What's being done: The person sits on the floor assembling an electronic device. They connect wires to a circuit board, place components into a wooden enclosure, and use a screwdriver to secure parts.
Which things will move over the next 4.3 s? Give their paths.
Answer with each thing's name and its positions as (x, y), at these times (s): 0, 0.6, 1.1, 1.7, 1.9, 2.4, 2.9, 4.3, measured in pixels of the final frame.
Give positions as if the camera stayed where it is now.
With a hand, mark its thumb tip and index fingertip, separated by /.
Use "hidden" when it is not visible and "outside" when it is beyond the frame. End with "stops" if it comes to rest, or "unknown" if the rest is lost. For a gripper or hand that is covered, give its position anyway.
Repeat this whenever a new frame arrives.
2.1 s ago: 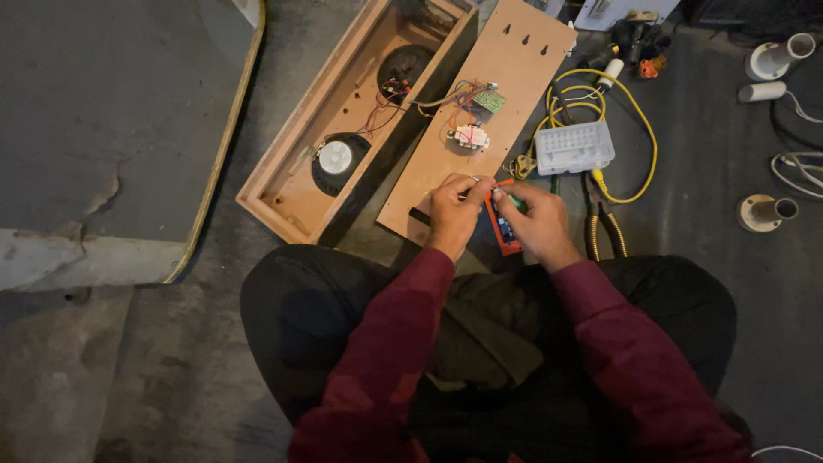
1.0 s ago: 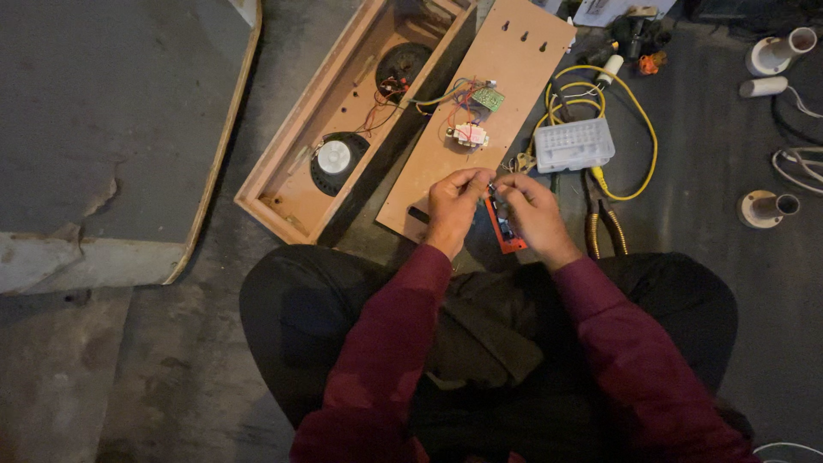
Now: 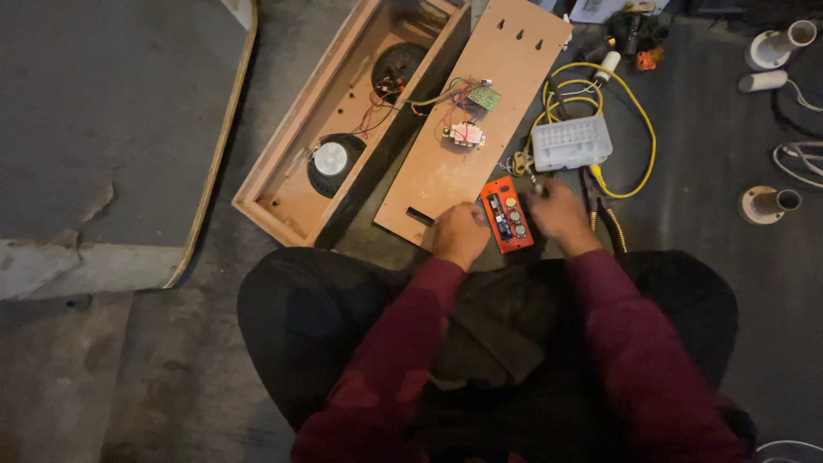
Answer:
orange control panel with knobs: (507, 215) (508, 216) (496, 203) (466, 192) (476, 195) (479, 203) (481, 195) (485, 197)
green-handled screwdriver: (540, 192) (540, 204) (539, 204) (548, 201) (534, 198) (542, 181) (530, 190) (523, 185)
left hand: (483, 220)/(480, 213) (494, 230)/(496, 224) (484, 189)/(495, 197) (455, 177)/(461, 188) (471, 177)/(473, 182) (475, 187)/(475, 183) (478, 182)/(483, 188) (489, 191)/(494, 195)
right hand: (531, 191)/(537, 182) (518, 225)/(533, 216) (515, 215)/(526, 207) (542, 203)/(549, 197) (527, 206)/(539, 201) (523, 185)/(532, 186) (517, 181)/(509, 179) (502, 181)/(502, 175)

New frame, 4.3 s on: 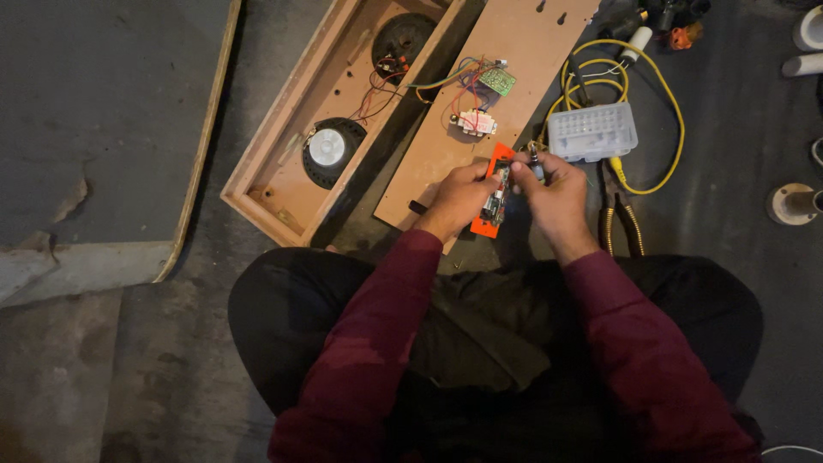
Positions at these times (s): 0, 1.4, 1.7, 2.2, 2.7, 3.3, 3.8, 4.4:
green-handled screwdriver: (538, 172) (542, 171) (548, 174) (542, 179) (549, 178) (553, 179) stops
left hand: (499, 178)/(504, 181) (501, 176)/(506, 174) (502, 175)/(507, 175) (504, 173)/(505, 172) (503, 168)/(506, 166) (505, 171)/(508, 160) (507, 173)/(509, 152) (507, 168)/(505, 146)

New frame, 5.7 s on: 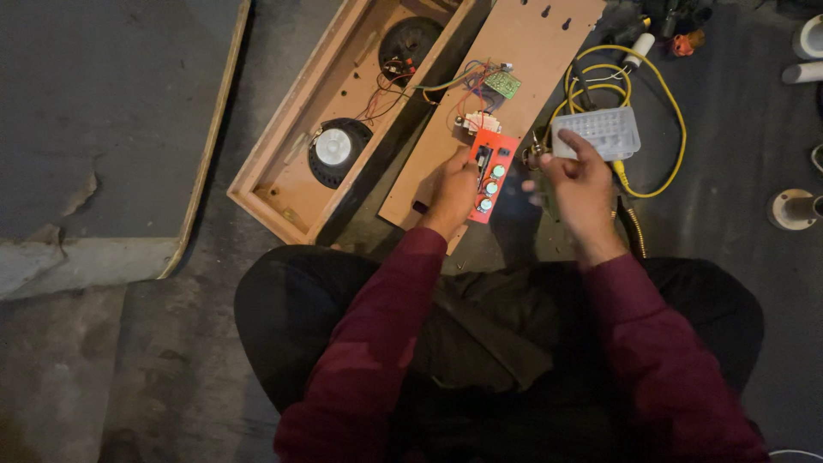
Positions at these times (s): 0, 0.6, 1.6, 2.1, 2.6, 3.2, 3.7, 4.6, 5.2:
green-handled screwdriver: (543, 165) (529, 164) (528, 169) (528, 152) (525, 154) (525, 153) (533, 155) stops
left hand: (474, 165)/(488, 162) (461, 155)/(472, 152) (464, 152)/(465, 142) (468, 152)/(480, 151) (474, 160)/(490, 155) stops
right hand: (548, 163)/(555, 147) (527, 168)/(531, 160) (524, 172)/(527, 166) (531, 161)/(551, 140) (536, 159)/(552, 145) (544, 155)/(557, 136) (550, 153)/(571, 145) (547, 159)/(566, 157) (554, 148)/(575, 150)

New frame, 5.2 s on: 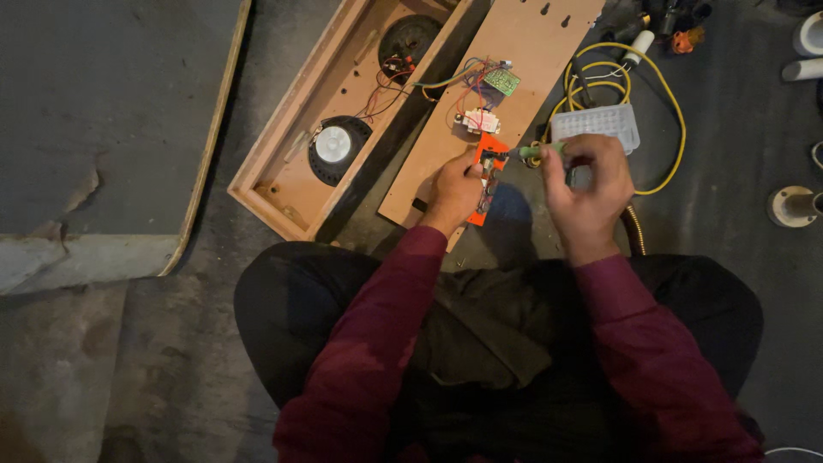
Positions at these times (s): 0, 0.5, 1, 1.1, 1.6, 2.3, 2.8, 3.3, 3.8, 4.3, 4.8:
orange control panel with knobs: (486, 179) (486, 177) (484, 175) (483, 175) (480, 174) (473, 152) stops
green-handled screwdriver: (530, 152) (532, 147) (532, 148) (531, 148) (528, 149) (533, 161) (527, 165) (528, 166) (526, 168) (518, 166) (522, 171)
left hand: (481, 164)/(491, 158) (479, 161)/(482, 151) (476, 162)/(484, 155) (476, 162)/(485, 157) (474, 160)/(477, 154) (463, 161)/(462, 135) (462, 163)/(460, 133) (465, 162)/(464, 134) (465, 163)/(471, 140) stops
right hand: (551, 147)/(572, 149) (556, 149)/(575, 148) (563, 144)/(578, 147) (562, 141)/(580, 144) (556, 144)/(582, 139) (529, 169)/(538, 155) (524, 170)/(543, 155) (523, 169)/(541, 165) (522, 172)/(539, 166) (515, 174)/(533, 163) (515, 173)/(528, 171)

